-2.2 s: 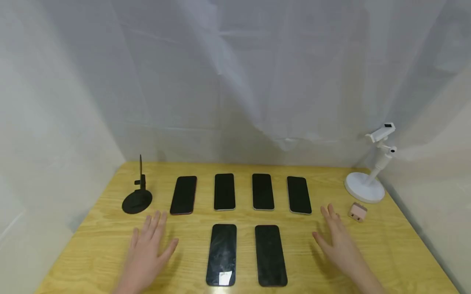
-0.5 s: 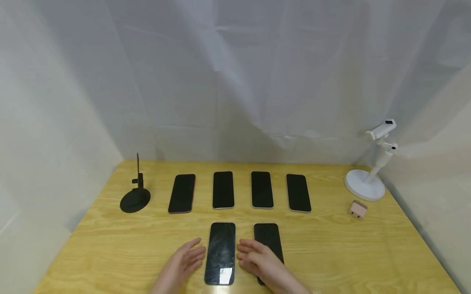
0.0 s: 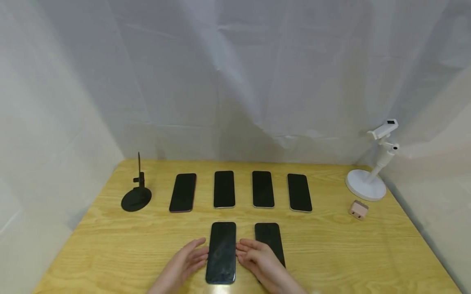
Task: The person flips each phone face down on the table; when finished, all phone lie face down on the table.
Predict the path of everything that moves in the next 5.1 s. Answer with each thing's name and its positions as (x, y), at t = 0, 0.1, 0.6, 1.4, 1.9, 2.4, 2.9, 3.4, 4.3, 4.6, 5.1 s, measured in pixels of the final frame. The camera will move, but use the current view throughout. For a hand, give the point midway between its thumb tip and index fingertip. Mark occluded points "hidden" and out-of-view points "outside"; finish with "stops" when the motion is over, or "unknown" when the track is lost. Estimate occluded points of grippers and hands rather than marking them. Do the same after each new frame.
blue phone: (222, 252) (222, 252) (220, 250) (211, 247) (206, 248) (199, 249) (197, 251) (209, 250) (221, 249) stops
left hand: (197, 235) (197, 236) (196, 237) (194, 237) (188, 230) (176, 232) (170, 235) (183, 235) (198, 236) (202, 234) (231, 234)
right hand: (235, 245) (234, 245) (232, 238) (217, 234) (210, 237) (209, 245) (211, 249) (222, 248) (234, 245) (239, 244) (274, 237)

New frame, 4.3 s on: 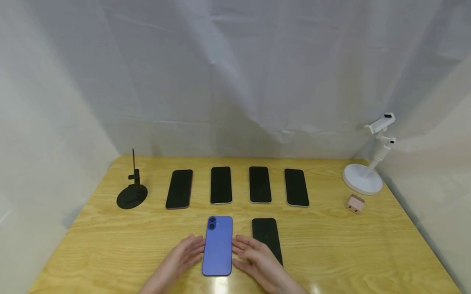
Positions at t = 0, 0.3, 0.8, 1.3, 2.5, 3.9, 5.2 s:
pink phone: (268, 246) (268, 246) (268, 246) (268, 246) (263, 243) (251, 245) (265, 247)
left hand: (194, 233) (199, 231) (228, 231) (241, 236) (244, 234) (229, 234) (241, 235)
right hand: (232, 241) (236, 240) (271, 233) (279, 241) (268, 231) (263, 238) (277, 237)

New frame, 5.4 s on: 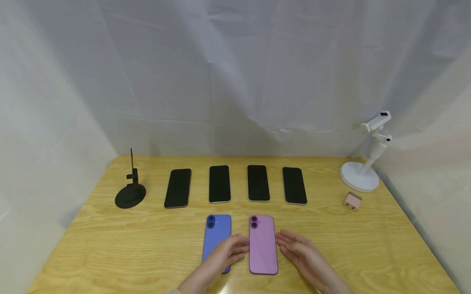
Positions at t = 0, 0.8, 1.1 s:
left hand: (238, 233) (163, 194) (149, 196)
right hand: (276, 233) (221, 197) (199, 190)

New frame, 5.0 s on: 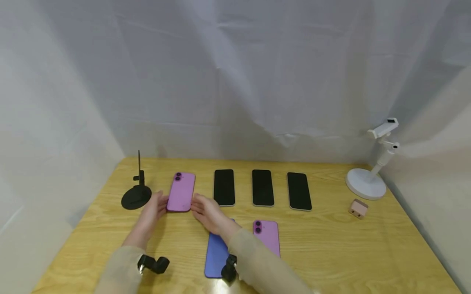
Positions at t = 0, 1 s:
right hand: (191, 194) (201, 187)

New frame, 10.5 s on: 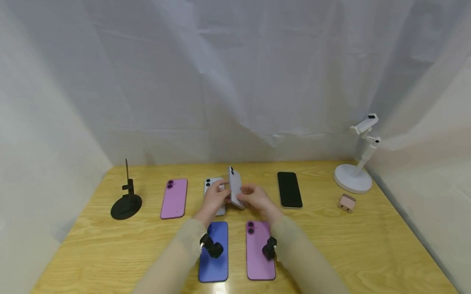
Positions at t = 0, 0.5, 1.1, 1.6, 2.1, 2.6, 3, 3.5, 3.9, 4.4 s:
white phone: (235, 187) (238, 192) (251, 194) stops
left hand: (224, 184) (224, 191) (236, 194) (236, 196) (239, 195) (261, 192) (273, 195) stops
right hand: (232, 190) (237, 193) (251, 194) (252, 195) (258, 191) (284, 188) (291, 192) (290, 196) (290, 197) (286, 188)

